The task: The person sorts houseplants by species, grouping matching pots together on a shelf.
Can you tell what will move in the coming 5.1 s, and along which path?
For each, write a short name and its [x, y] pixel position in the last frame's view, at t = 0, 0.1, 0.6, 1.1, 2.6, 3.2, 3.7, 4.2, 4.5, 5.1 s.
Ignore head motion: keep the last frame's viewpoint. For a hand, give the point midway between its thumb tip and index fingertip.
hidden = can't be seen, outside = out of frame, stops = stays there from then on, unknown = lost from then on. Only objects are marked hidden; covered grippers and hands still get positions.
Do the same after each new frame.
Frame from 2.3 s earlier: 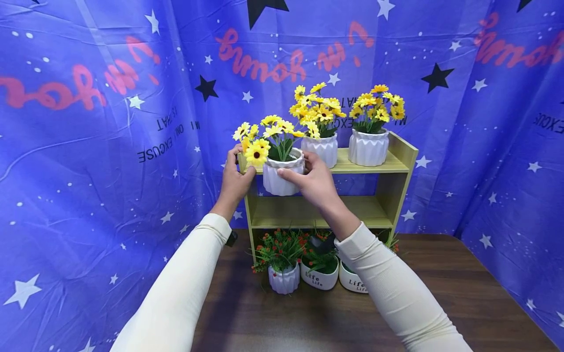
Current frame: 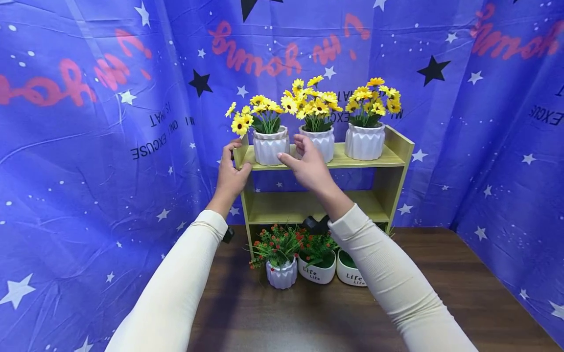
red-flowered plant in oval white Life pot: [349, 264] [349, 264] [349, 264] [349, 264] [359, 260] [370, 254] [375, 246] [375, 227] [368, 215] [360, 203]
right hand: [287, 145] [297, 149] [356, 191] [394, 227] [367, 264] [380, 259] [388, 251] [389, 232] [383, 221] [373, 209]

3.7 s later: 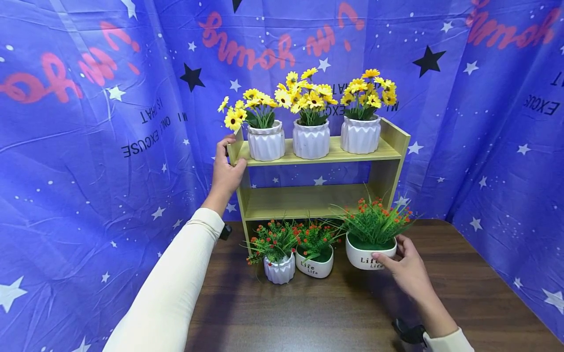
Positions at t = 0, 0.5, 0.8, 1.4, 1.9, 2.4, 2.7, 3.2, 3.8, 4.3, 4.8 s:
red-flowered plant in oval white Life pot: [371, 241] [371, 222] [364, 210] [356, 198] [353, 190] [350, 187] stops
right hand: [384, 245] [386, 226] [379, 215] [369, 203] [363, 194] [360, 191] [359, 188] [362, 189] [362, 238] [329, 256] [322, 256]

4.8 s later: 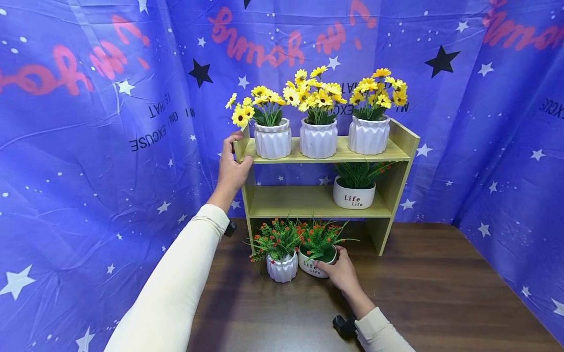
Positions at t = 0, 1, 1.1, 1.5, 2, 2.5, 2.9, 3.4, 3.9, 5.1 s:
red-flowered plant in oval white Life pot: [317, 252] [326, 244] [328, 243] [327, 230] [320, 209] [316, 198] [313, 192] [310, 189] [308, 186] [316, 188]
right hand: [326, 256] [336, 246] [337, 244] [339, 234] [333, 213] [328, 200] [323, 194] [319, 190] [318, 186] [331, 198]

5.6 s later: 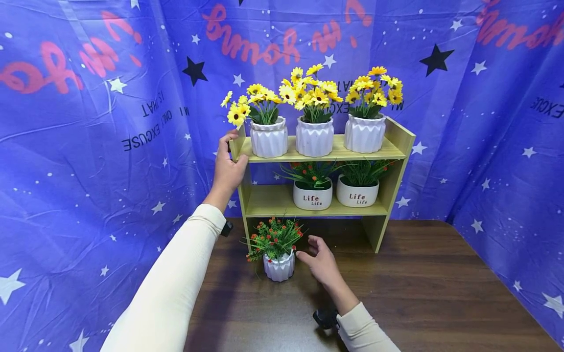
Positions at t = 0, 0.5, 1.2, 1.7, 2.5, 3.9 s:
red-flowered plant in white ribbed pot: [278, 253] [277, 254] [277, 253] [280, 246] [277, 204] [269, 189]
right hand: [303, 245] [282, 258] [281, 259] [283, 251] [280, 211] [272, 189]

